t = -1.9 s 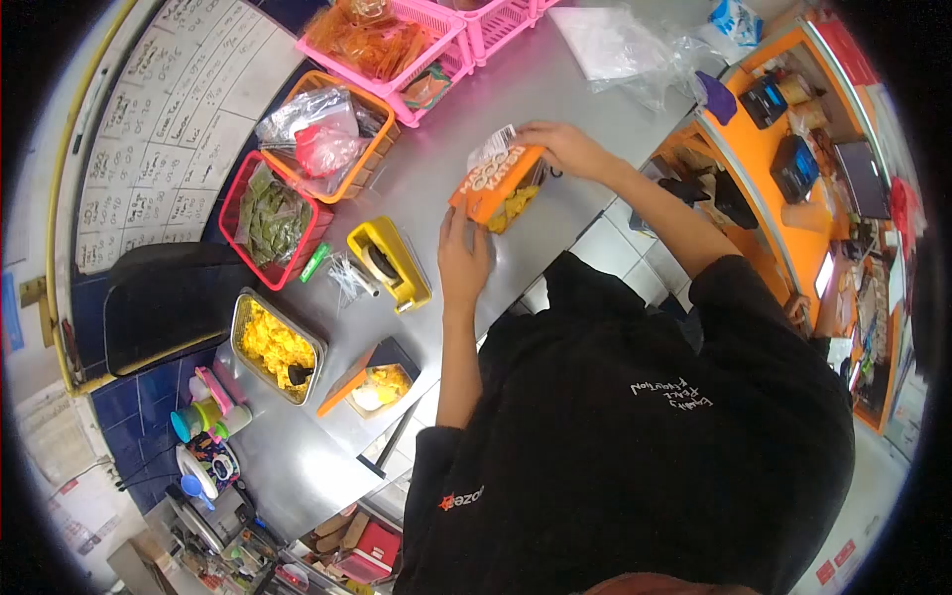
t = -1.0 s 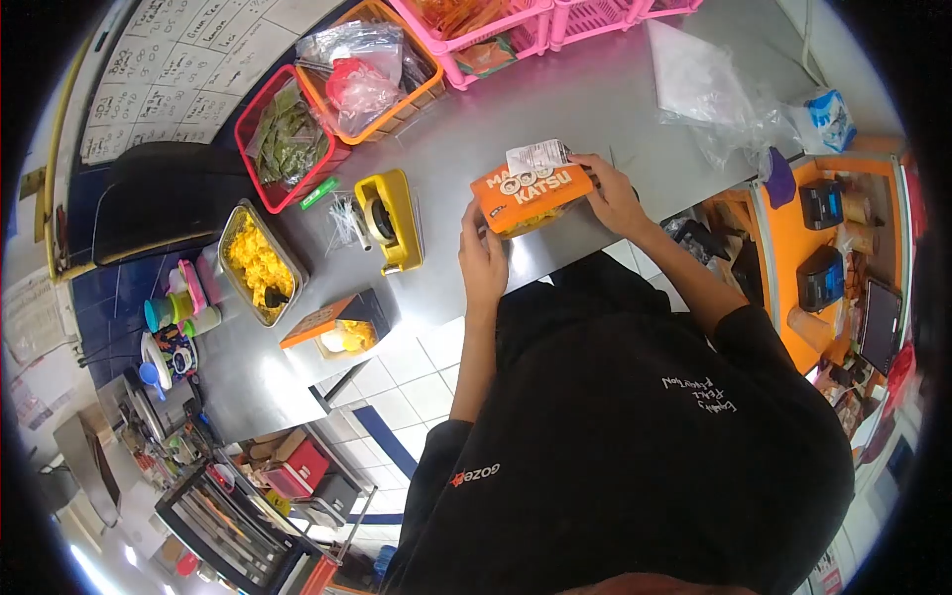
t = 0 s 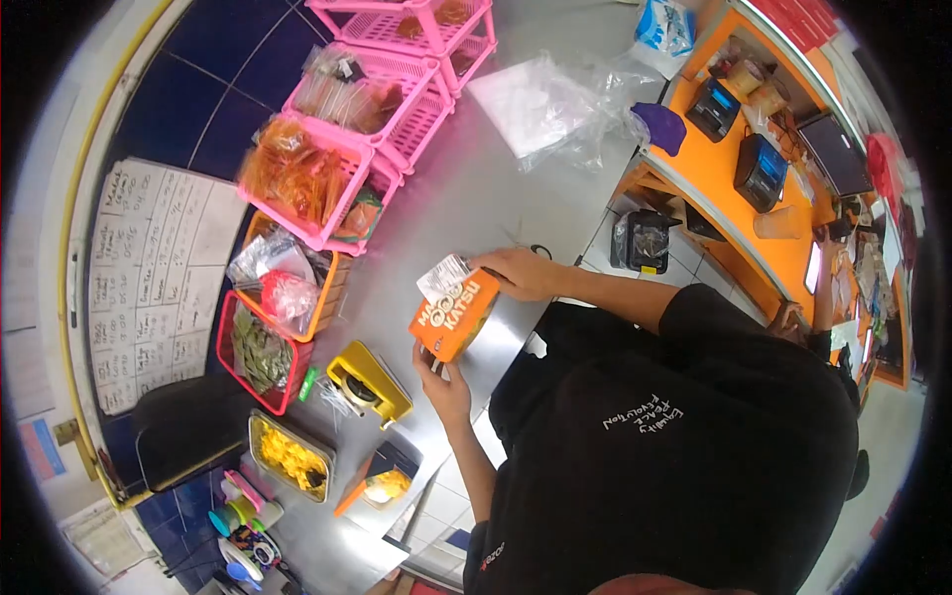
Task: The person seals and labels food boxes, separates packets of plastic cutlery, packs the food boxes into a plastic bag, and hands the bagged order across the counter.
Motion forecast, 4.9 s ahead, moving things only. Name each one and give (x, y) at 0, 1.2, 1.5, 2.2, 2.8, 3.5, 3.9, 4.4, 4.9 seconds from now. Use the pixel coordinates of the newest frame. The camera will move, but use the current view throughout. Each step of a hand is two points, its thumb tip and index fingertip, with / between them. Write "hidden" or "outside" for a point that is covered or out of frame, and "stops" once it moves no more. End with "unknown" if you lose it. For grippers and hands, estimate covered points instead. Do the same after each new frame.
strip of clear tape: hidden hidden hidden hidden hidden (379, 425) (400, 435) (416, 434) (473, 329)
left hand: (448, 353)/(419, 339) (458, 350)/(435, 332) (458, 350)/(435, 332) (458, 354)/(443, 332) (458, 360)/(451, 349) (390, 426)/(373, 421) (388, 437)/(371, 428) (407, 431)/(391, 429) (463, 319)/(452, 310)
right hand: (489, 279)/(475, 266) (501, 293)/(477, 286) (497, 291)/(476, 281) (504, 296)/(477, 293) (381, 365)/(383, 357) (367, 424)/(381, 424) (403, 436)/(410, 439) (423, 438)/(425, 441) (482, 333)/(488, 336)

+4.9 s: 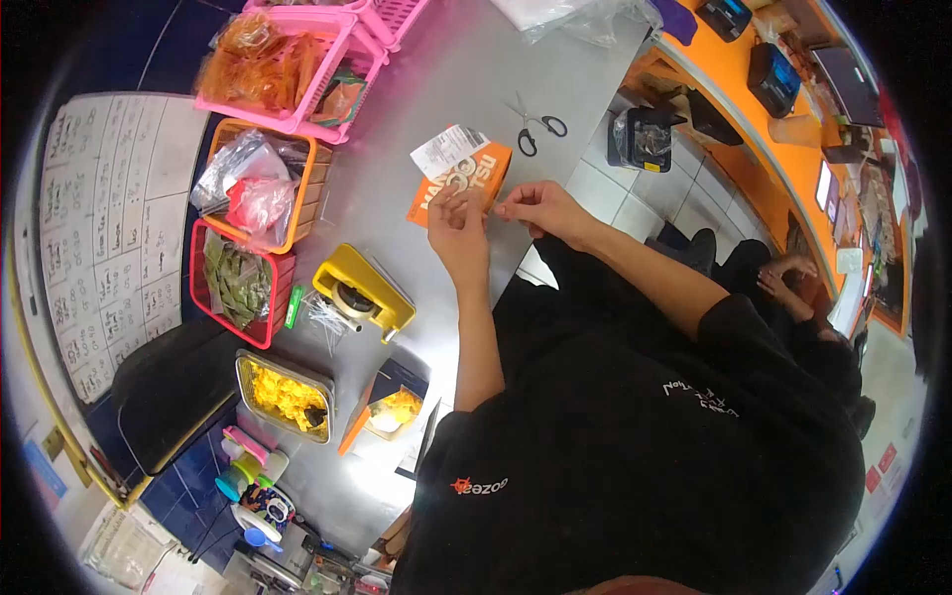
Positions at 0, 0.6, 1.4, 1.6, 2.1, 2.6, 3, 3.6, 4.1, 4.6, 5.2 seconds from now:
strip of clear tape: (488, 205) (494, 196) (492, 195) (490, 194) (489, 196) (480, 187) (481, 188) hidden hidden hidden hidden
right hand: (500, 208)/(506, 213) (503, 200)/(507, 207) (504, 202)/(501, 204) (504, 202)/(497, 202) (503, 202)/(496, 206) (491, 191)/(492, 196) (491, 187)/(493, 194) (490, 191)/(489, 197) (494, 189)/(500, 194) (515, 207)/(521, 208) (514, 215)/(518, 213)

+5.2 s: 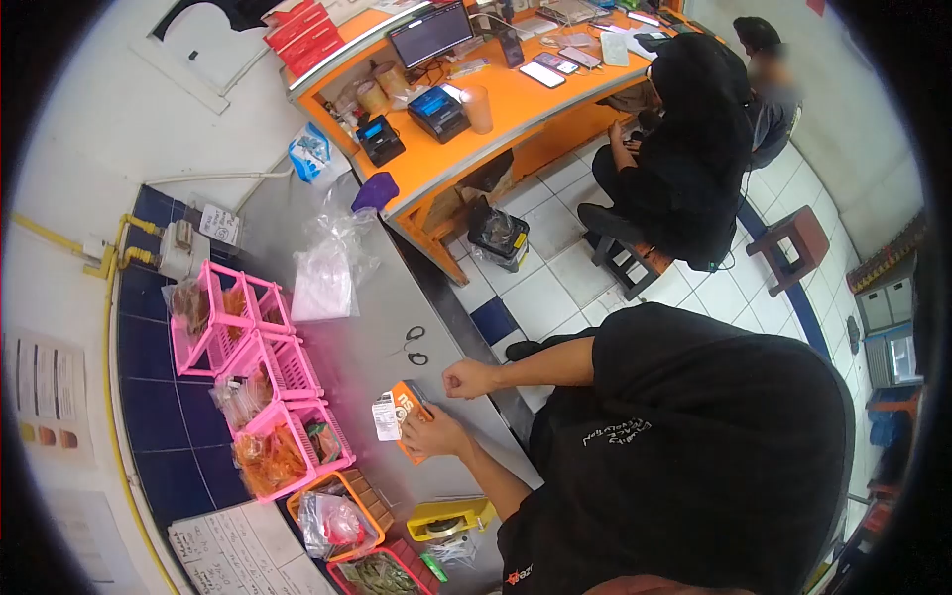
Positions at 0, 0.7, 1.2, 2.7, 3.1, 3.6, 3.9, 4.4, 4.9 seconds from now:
orange food box with receipt: (406, 418) (406, 423) (376, 408) (362, 395) stops
orange food box: (545, 563) (545, 563) (545, 563) (454, 441) (429, 440) (432, 438) (436, 435) stops
left hand: (426, 407)/(415, 411) (444, 424)/(428, 430) (399, 427)/(387, 450) (474, 473)/(473, 474) (440, 483)/(420, 487) (452, 474)/(428, 476) (453, 482)/(425, 477) (448, 473)/(423, 477) (453, 468)/(423, 476)
right hand: (448, 397)/(452, 393) (415, 384)/(418, 383) (353, 397)/(343, 395) (443, 404)/(446, 395) (407, 399)/(387, 408) (425, 399)/(404, 409) (430, 389)/(410, 401) (431, 402)/(408, 407) (440, 400)/(415, 404)

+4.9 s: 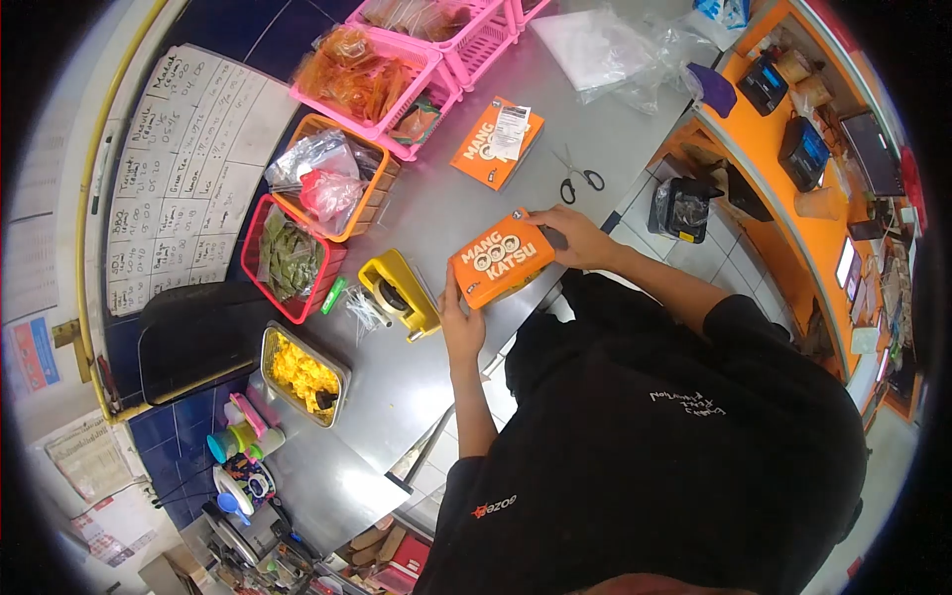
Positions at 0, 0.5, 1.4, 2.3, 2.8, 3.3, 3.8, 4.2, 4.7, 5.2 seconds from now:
orange food box: (501, 260) (504, 260) (503, 261) (495, 241) stops
strip of clear tape: hidden hidden hidden hidden (407, 336) (428, 345) (451, 371) (508, 293) (521, 253) (520, 256)
left hand: (470, 290)/(446, 261) (493, 310)/(458, 270) (491, 305)/(478, 271) (505, 315)/(493, 300) (417, 344)/(403, 334) (417, 344)/(404, 336) (445, 368)/(437, 354) (497, 286)/(491, 271) (512, 250)/(500, 239) (512, 256)/(506, 251)
right hand: (546, 249)/(529, 221) (556, 271)/(528, 234) (553, 269)/(529, 254) (412, 318)/(409, 312) (400, 333)/(409, 333) (429, 353)/(434, 353) (451, 383)/(459, 383) (514, 303)/(513, 300) (524, 261)/(524, 261) (528, 260)/(525, 257)

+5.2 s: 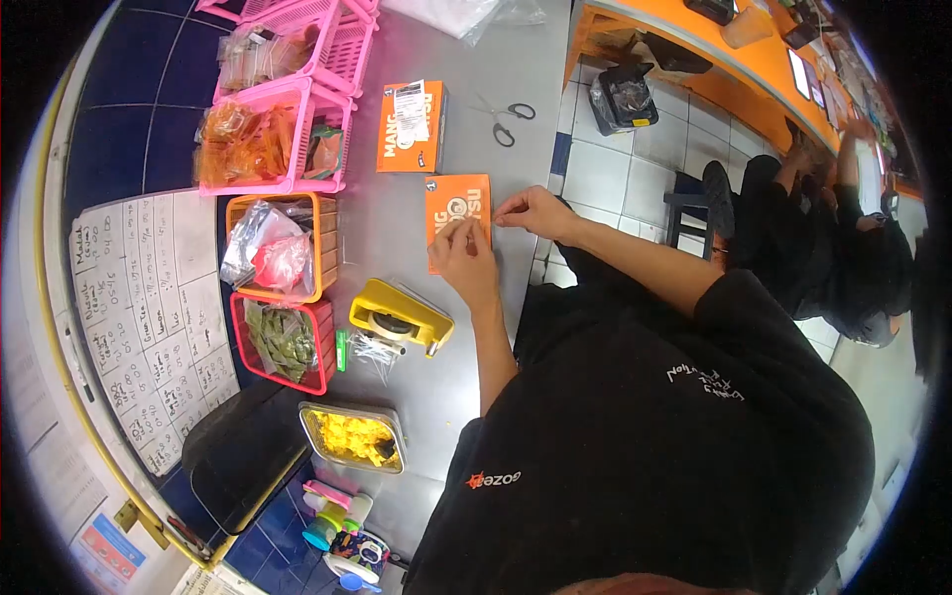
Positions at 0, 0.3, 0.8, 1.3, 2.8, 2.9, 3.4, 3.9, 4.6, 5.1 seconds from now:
orange food box with receipt: (411, 126) (411, 126) (407, 126) (394, 118) (429, 159) stops
left hand: (480, 226)/(471, 224) (490, 227)/(474, 224) (403, 166)/(390, 178) (362, 148)/(351, 155) (483, 26)/(447, 23) (467, 14)/(434, 10) (451, 18)/(429, 19) outside outside outside
right hand: (498, 222)/(494, 220) (497, 216)/(509, 212) (423, 70)/(425, 70) (394, 73)/(400, 67) (444, 7)/outside outside outside outside outside outside

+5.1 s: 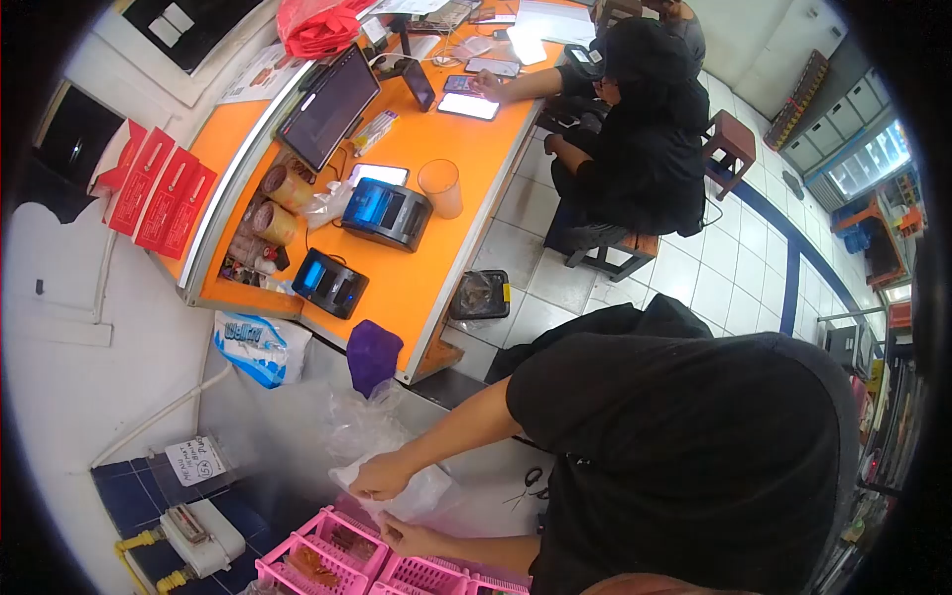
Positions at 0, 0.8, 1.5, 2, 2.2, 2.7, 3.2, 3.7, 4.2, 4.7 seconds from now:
clear plastic bag: (385, 500) (380, 502) (370, 500) (337, 516) (352, 525) (362, 498) (375, 505) (437, 527) (476, 518) (470, 476)
left hand: (384, 516)/(382, 516) (365, 542)/(368, 535) (398, 490)/(378, 504) (407, 492)/(386, 509) (412, 497)/(391, 517) unknown
right hand: (374, 502)/(371, 498) (397, 518)/(387, 514) (368, 530)/(365, 514) (304, 514)/(316, 501) (293, 506)/(292, 505) (333, 454)/(335, 445) (352, 472)/(351, 471) (410, 499)/(433, 495) (486, 491)/(482, 494) (488, 430)/(482, 427)

